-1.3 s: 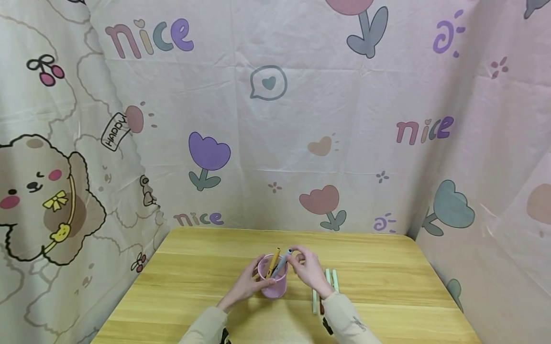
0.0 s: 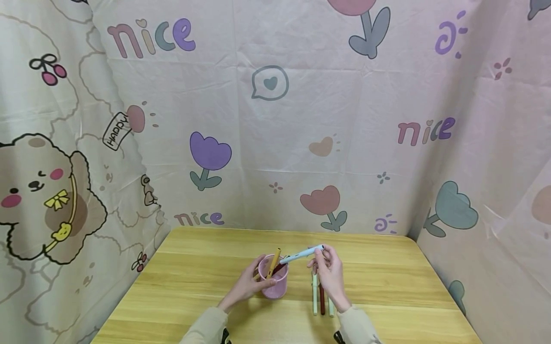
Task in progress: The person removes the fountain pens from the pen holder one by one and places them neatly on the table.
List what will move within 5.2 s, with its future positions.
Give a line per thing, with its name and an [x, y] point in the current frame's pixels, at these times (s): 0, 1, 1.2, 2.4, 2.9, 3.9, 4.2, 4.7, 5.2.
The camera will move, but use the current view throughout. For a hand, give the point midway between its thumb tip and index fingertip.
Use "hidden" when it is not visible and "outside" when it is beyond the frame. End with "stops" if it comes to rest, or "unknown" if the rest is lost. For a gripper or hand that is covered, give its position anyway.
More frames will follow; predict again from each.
light blue fountain pen: [302, 254] [325, 255] [331, 256] [353, 272] [355, 275] [353, 288] [353, 290] [350, 294] [349, 296]
right hand: [311, 251] [332, 253] [335, 255] [350, 267] [353, 267] [348, 280] [347, 284] [344, 289] [342, 292]

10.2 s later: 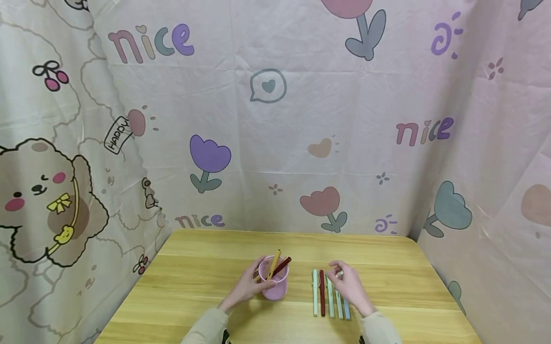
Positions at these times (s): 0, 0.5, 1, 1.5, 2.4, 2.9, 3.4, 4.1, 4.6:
right hand: [323, 273] [314, 270] [304, 270] [293, 267] [281, 263] [279, 266] [279, 265] [281, 261] [286, 254]

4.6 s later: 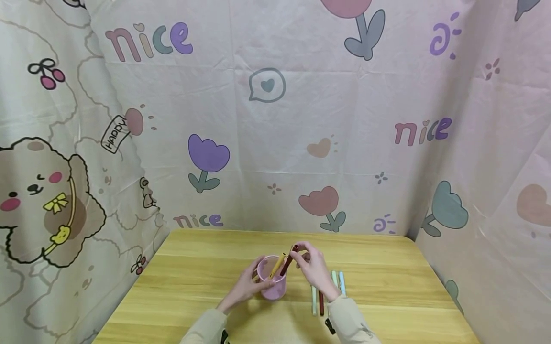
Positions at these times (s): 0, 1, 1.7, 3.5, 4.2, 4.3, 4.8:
dark red fountain pen: [288, 261] [312, 253] [333, 257] [357, 279] [357, 289] [356, 290] [355, 294]
right hand: [285, 254] [311, 242] [331, 245] [352, 280] [352, 291] [352, 291] [349, 295]

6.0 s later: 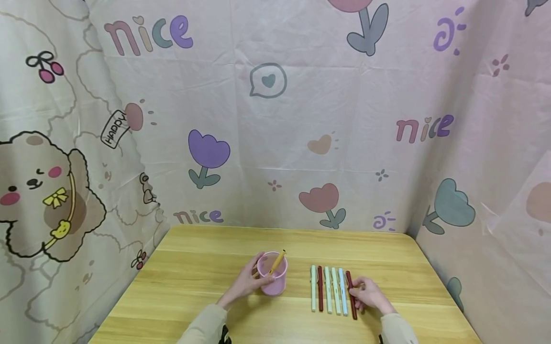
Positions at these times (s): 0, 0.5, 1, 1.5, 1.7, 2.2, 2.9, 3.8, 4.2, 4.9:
right hand: [347, 294] [347, 293] [347, 292] [347, 293] [347, 293] [347, 293] [347, 293] [341, 282] [326, 276] [294, 265]

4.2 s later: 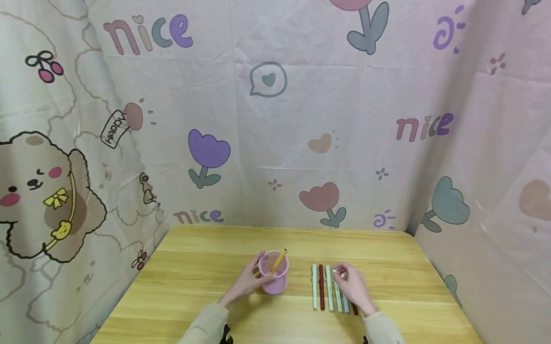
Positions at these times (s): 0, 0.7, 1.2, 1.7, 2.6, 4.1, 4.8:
yellow fountain pen: [278, 262] [278, 262] [278, 262] [279, 261] [282, 262] [292, 252] [304, 249]
right hand: [327, 275] [295, 264] [284, 254] [277, 252] [277, 261] [296, 246] [306, 246]

